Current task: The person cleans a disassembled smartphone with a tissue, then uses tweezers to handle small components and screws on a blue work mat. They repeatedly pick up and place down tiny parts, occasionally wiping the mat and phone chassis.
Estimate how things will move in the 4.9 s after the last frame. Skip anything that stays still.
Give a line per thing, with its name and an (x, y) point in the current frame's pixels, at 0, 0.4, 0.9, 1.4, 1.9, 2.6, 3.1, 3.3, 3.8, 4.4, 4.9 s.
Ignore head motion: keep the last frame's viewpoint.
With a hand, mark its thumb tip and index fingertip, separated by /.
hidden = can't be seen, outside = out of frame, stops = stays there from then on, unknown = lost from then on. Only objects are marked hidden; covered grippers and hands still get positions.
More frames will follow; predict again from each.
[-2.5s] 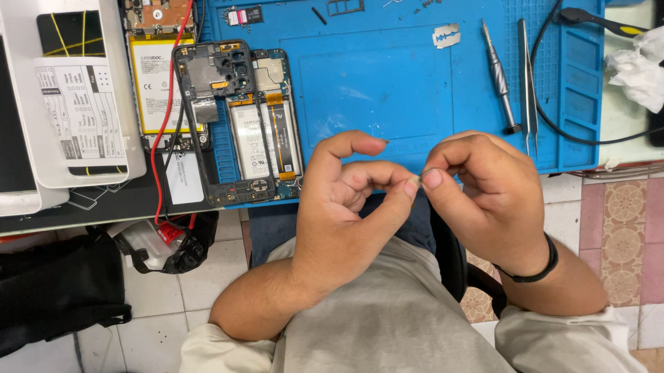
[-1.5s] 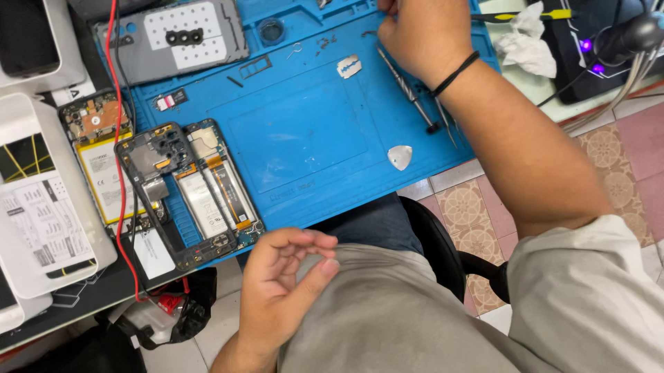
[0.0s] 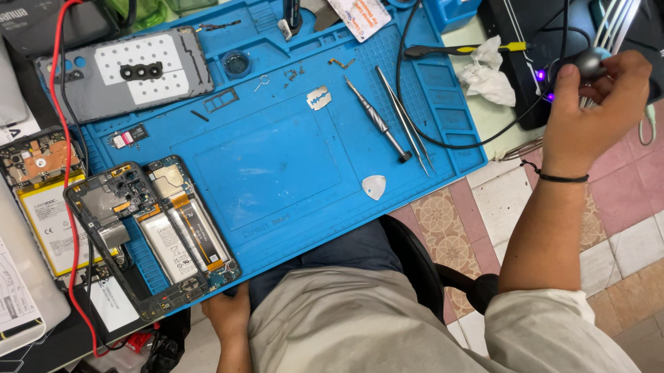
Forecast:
small silver metal strip: hidden hidden hidden hidden hidden (392, 246) (376, 278) (374, 282) (371, 263) (387, 252) (388, 255)
small dark UV lamp: (584, 66) (585, 67) (586, 30) (559, 32) (559, 32) hidden hidden hidden hidden hidden hidden
left hand: (247, 273)/(224, 266) (247, 271)/(216, 264) (246, 272)/(214, 267) (246, 272)/(216, 267) (258, 271)/(225, 263) (378, 275)/(363, 240) (360, 298)/(352, 277) (364, 295)/(356, 273) (363, 273)/(357, 254) (381, 262)/(374, 247) (376, 263)/(371, 248)
right hand: (570, 87)/(601, 69) (571, 91)/(607, 69) (581, 63)/(627, 25) (587, 84)/(606, 60) (574, 94)/(591, 68) (417, 246)/(423, 195) (394, 281)/(389, 256) (379, 282)/(382, 260) (394, 265)/(399, 251) (407, 245)/(400, 245) (388, 267)/(404, 243)

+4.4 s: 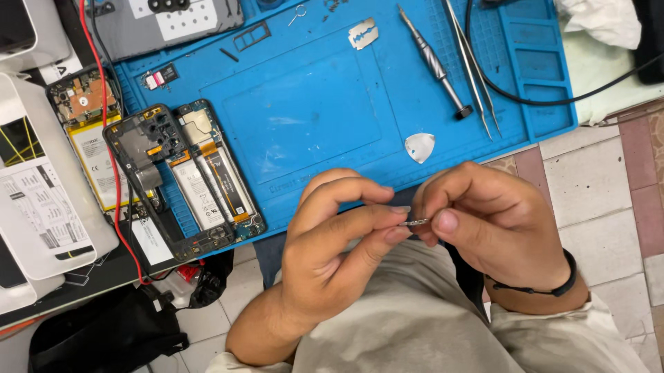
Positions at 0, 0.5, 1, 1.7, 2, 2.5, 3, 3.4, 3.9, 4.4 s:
small silver metal strip: (415, 222) (410, 224) (398, 226) (396, 226) (396, 226) (398, 228) (393, 231) (399, 231) stops
left hand: (405, 233)/(397, 214) (398, 233)/(394, 215) (399, 237)/(397, 219) (401, 239)/(399, 221) (402, 237)/(397, 221) (392, 235)/(389, 224) (392, 240)/(394, 233) (398, 245)/(398, 228) (399, 251)/(402, 227) (401, 254)/(401, 236)
right hand: (444, 216)/(435, 216) (413, 238)/(437, 215) (400, 240)/(422, 227) (402, 234)/(423, 225) (404, 231)/(424, 221) (424, 239)/(433, 219) (405, 247)/(421, 229) (430, 242)/(436, 219) (415, 248)/(427, 231) (417, 253)/(429, 235)

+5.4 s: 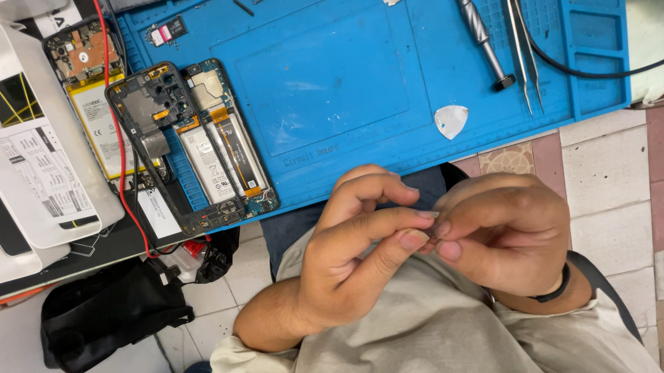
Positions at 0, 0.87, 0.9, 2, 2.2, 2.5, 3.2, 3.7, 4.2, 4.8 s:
small silver metal strip: (432, 234) (424, 214) (423, 213) outside outside stops
left hand: (416, 241)/(425, 223) (406, 231)/(411, 213) (404, 230)/(409, 212) (376, 284)/(377, 248) (373, 285)/(374, 250) (312, 323)/(294, 204) (316, 322)/(335, 246) (246, 298)/(234, 250) (179, 223)/(164, 213) (185, 237)/(172, 242)
right hand: (442, 246)/(450, 227) (427, 226)/(439, 204) (426, 225)/(437, 204) outside outside (279, 240)/(261, 184) (460, 127)/(448, 99) (468, 115)/(458, 78) (279, 200)/(282, 176) (248, 188)/(254, 166)

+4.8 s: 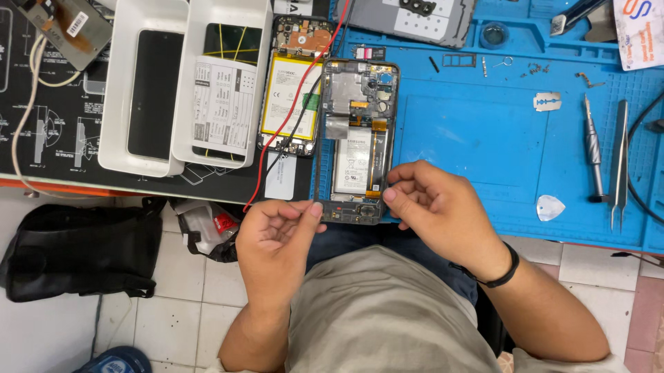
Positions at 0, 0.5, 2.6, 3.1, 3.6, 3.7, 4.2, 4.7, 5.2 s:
black phone midframe: (356, 142) (466, 79) hidden hidden (410, 29) stops
open smartphone chassis with silver battery: (362, 147) (365, 152) (367, 146) (368, 147) (368, 147) (371, 149) (375, 151) (366, 146) (431, 147)
left hand: (314, 211)/(299, 210) (359, 204)/(342, 197) (355, 191)/(338, 188) (355, 191)/(339, 190) (351, 192)/(336, 190) (354, 193)/(336, 187) (359, 207)/(327, 170) (343, 203)/(317, 171) (424, 173)/(440, 154)
right hand: (391, 197)/(392, 184) (524, 95)/(528, 80) unknown

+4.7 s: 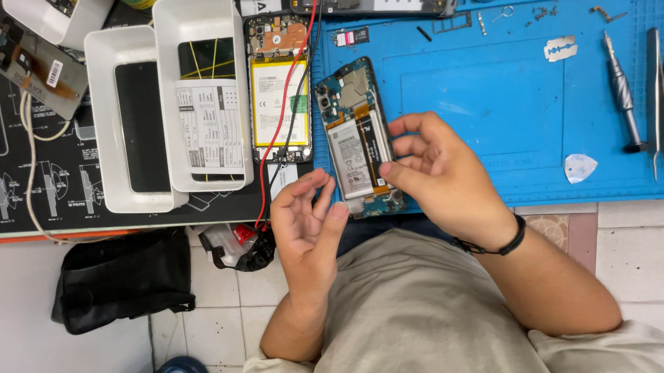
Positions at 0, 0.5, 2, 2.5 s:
open smartphone chassis with silver battery: (359, 139) (436, 129) (465, 137) (452, 128)
left hand: (341, 210)/(308, 181) (421, 165)/(436, 139) (427, 183)/(453, 141) (417, 168)/(450, 138)
right hand: (387, 169)/(389, 131) (464, 181)/(480, 134) (462, 142)/(489, 132) (465, 162)/(492, 129)

